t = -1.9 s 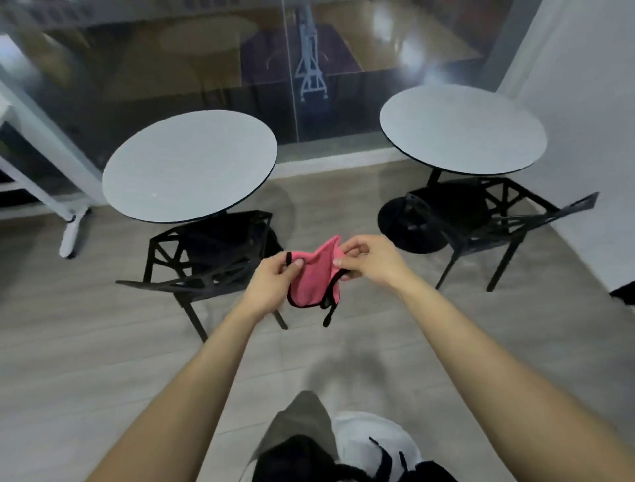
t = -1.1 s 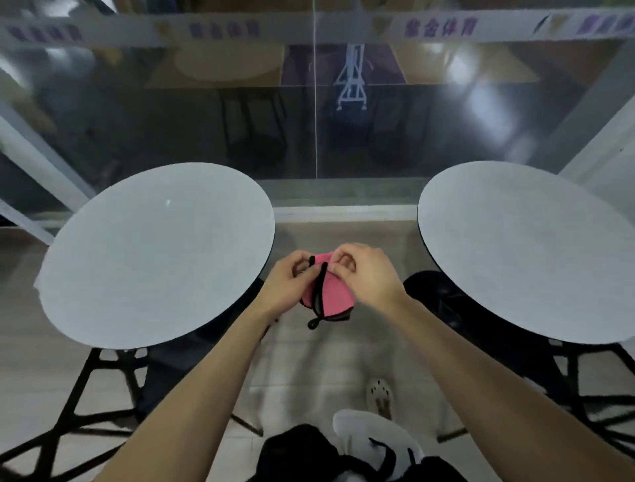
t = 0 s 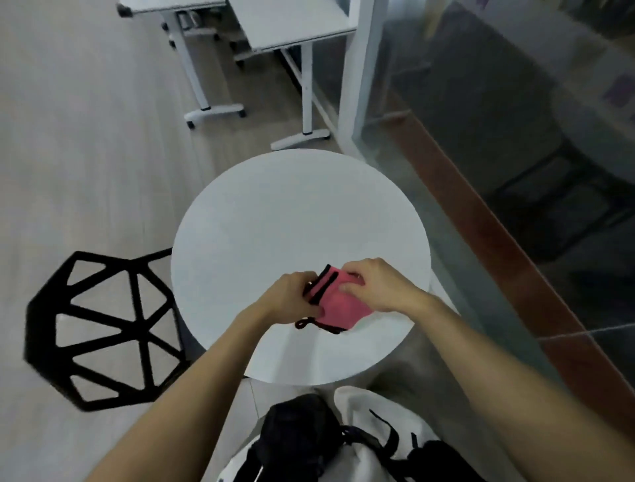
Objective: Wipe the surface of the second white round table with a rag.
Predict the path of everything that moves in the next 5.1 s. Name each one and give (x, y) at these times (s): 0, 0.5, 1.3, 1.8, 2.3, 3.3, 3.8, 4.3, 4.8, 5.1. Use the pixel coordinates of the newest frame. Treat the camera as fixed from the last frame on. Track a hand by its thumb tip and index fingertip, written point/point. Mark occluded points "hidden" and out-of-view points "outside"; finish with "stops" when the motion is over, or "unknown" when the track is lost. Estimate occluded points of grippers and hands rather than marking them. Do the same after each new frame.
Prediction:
pink rag with black trim: (337, 298) (346, 276) (337, 279) (313, 255) (326, 261) (390, 251) (376, 292) (357, 325) (375, 303) (304, 355)
left hand: (320, 313)/(315, 296) (344, 342)/(326, 332) (374, 358)/(343, 364) (331, 352)/(306, 356) (337, 358)/(310, 355) (380, 355)/(314, 351) (381, 353)/(313, 352) (378, 351)/(312, 391) (380, 357)/(373, 363) (377, 360)/(376, 361)
right hand: (344, 284)/(349, 290) (385, 269)/(375, 266) (339, 290)/(314, 281) (317, 261)/(294, 261) (321, 274)/(299, 265) (382, 272)/(361, 251) (377, 316)/(349, 302) (369, 346)/(336, 352) (386, 322)/(358, 327) (315, 379)/(281, 386)

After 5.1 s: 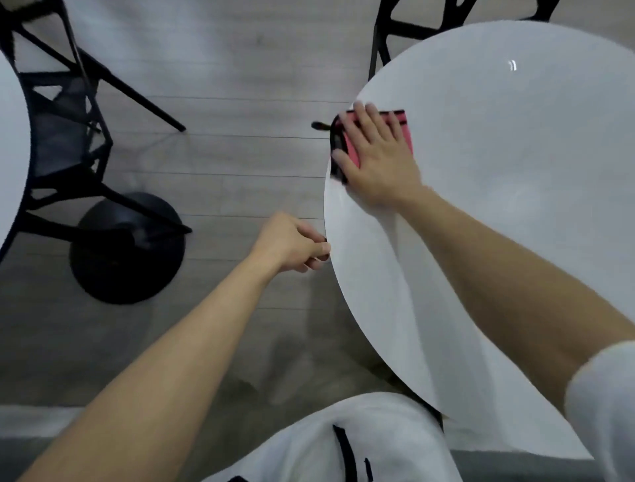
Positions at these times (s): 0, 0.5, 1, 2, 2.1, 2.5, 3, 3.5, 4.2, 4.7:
pink rag with black trim: (371, 146) (394, 254) (359, 181) (519, 397) (588, 424) (462, 327) outside (512, 351) (542, 367) (499, 343)
left hand: (323, 250)/(322, 249) (320, 255)/(323, 260) (267, 252)/(269, 251) (412, 266)/(393, 245) (422, 284)/(428, 241) (423, 296)/(464, 215) (427, 291)/(469, 206) (425, 296)/(468, 215) (423, 294)/(468, 214) (424, 292)/(472, 208)
right hand: (337, 149)/(347, 111) (358, 252)/(373, 210) (320, 177)/(352, 145) (480, 369)/(522, 345) (555, 389)/(602, 376) (424, 315)/(459, 283) (631, 297)/outside (468, 343)/(511, 306) (495, 353)/(542, 318) (458, 338)/(498, 298)

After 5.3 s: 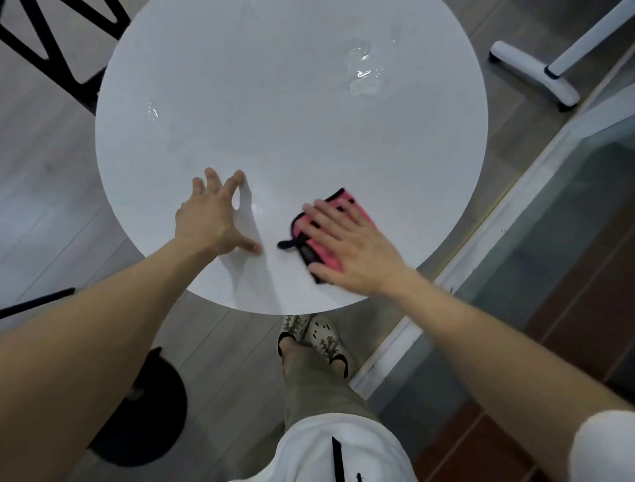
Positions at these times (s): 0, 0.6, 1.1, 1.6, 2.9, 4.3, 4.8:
pink rag with black trim: (333, 235) (382, 222) (433, 191) (441, 66) (380, 3) (374, 60) (346, 88)
left hand: (269, 254)/(242, 173) (268, 255)/(242, 176) (361, 187)/(332, 103) (359, 186)/(329, 101) (353, 189)/(321, 105) (427, 150)/(333, 155) (427, 150)/(333, 155)
right hand: (310, 258)/(303, 212) (350, 238)/(357, 194) (397, 203)/(413, 157) (410, 75)/(427, 36) (356, 22)/outside (374, 90)/(337, 68) (347, 113)/(311, 91)

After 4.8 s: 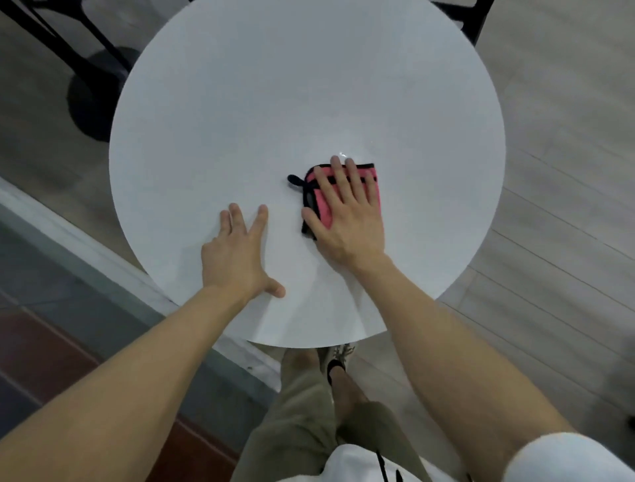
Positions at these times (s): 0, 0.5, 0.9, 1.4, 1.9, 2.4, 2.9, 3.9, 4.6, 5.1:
pink rag with black trim: (340, 201) (298, 175) (417, 186) (439, 192) (355, 130) (296, 111) (297, 52) (262, 4) outside outside
left hand: (293, 294)/(264, 198) (253, 248)/(248, 206) (251, 177)/(251, 85) (241, 162)/(247, 75) (241, 162)/(249, 72) (243, 156)/(237, 64) (197, 78)/(193, 51) stops
right hand: (311, 205)/(329, 165) (263, 177)/(283, 139) (383, 164)/(432, 152) (413, 177)/(455, 163) (329, 131)/(350, 95) (266, 115)/(281, 78) (266, 48)/(291, 18) outside outside outside

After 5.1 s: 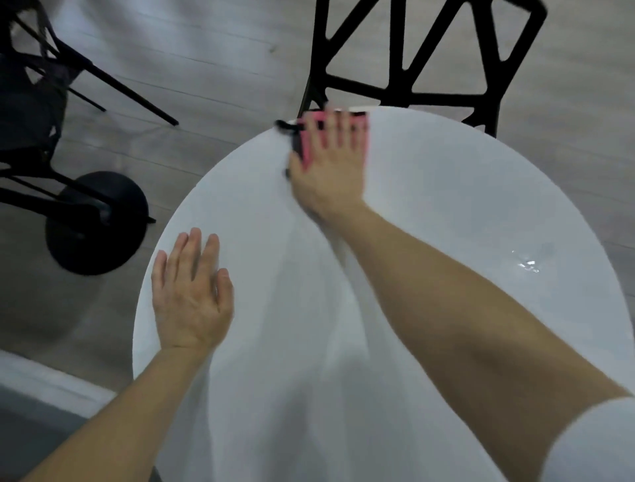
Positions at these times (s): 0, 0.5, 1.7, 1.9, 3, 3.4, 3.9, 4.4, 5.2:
pink rag with black trim: (329, 145) (513, 182) (504, 209) (570, 274) (546, 239) (521, 203) (481, 230) (404, 385) (285, 240)
left hand: (219, 265)/(206, 233) (356, 229)/(344, 198) (354, 229)/(342, 199) (353, 231)/(341, 200) (351, 229)/(339, 200) (352, 229)/(339, 199) (347, 223)/(343, 195) (327, 382)/(299, 358) (334, 463)/(210, 426)
right hand: (297, 154)/(315, 117) (481, 183)/(499, 144) (476, 205)/(501, 171) (535, 255)/(583, 240) (519, 230)/(550, 201) (490, 191)/(526, 165) (465, 254)/(446, 215) (401, 426)/(363, 392) (269, 272)/(247, 231)

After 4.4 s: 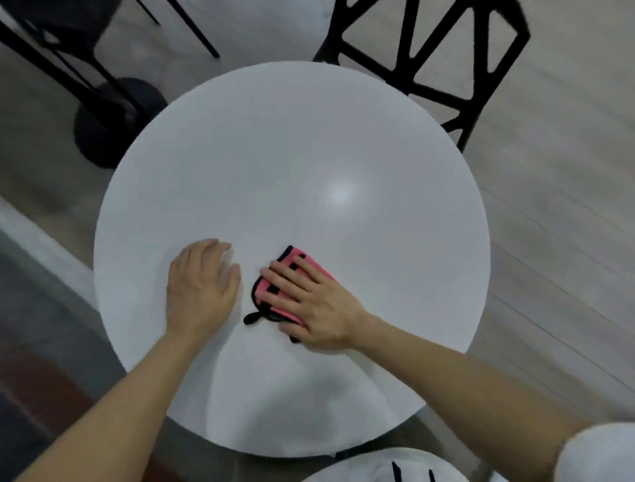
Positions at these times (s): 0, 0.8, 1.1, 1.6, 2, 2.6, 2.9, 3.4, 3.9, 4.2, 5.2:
pink rag with black trim: (295, 292) (245, 155) (186, 253) (129, 229) (324, 139) (398, 237) (343, 347) (449, 240) (448, 180) (453, 198) (459, 275)
left hand: (234, 264)/(223, 245) (224, 330)/(141, 269) (224, 330)/(147, 270) (220, 326)/(136, 266) (223, 331)/(139, 269) (219, 336)/(190, 294) (257, 339)/(242, 293) (353, 276)/(359, 207) (347, 274)/(379, 203) (347, 276)/(382, 205) (303, 306)/(380, 272)
right hand: (280, 318)/(261, 285) (223, 174)/(219, 138) (185, 286)/(156, 266) (117, 262)/(94, 242) (296, 146)/(306, 115) (365, 241)/(380, 207) (321, 362)/(317, 323) (422, 242)/(438, 210) (426, 176)/(440, 149) (428, 197)/(444, 170) (439, 255)/(475, 246)

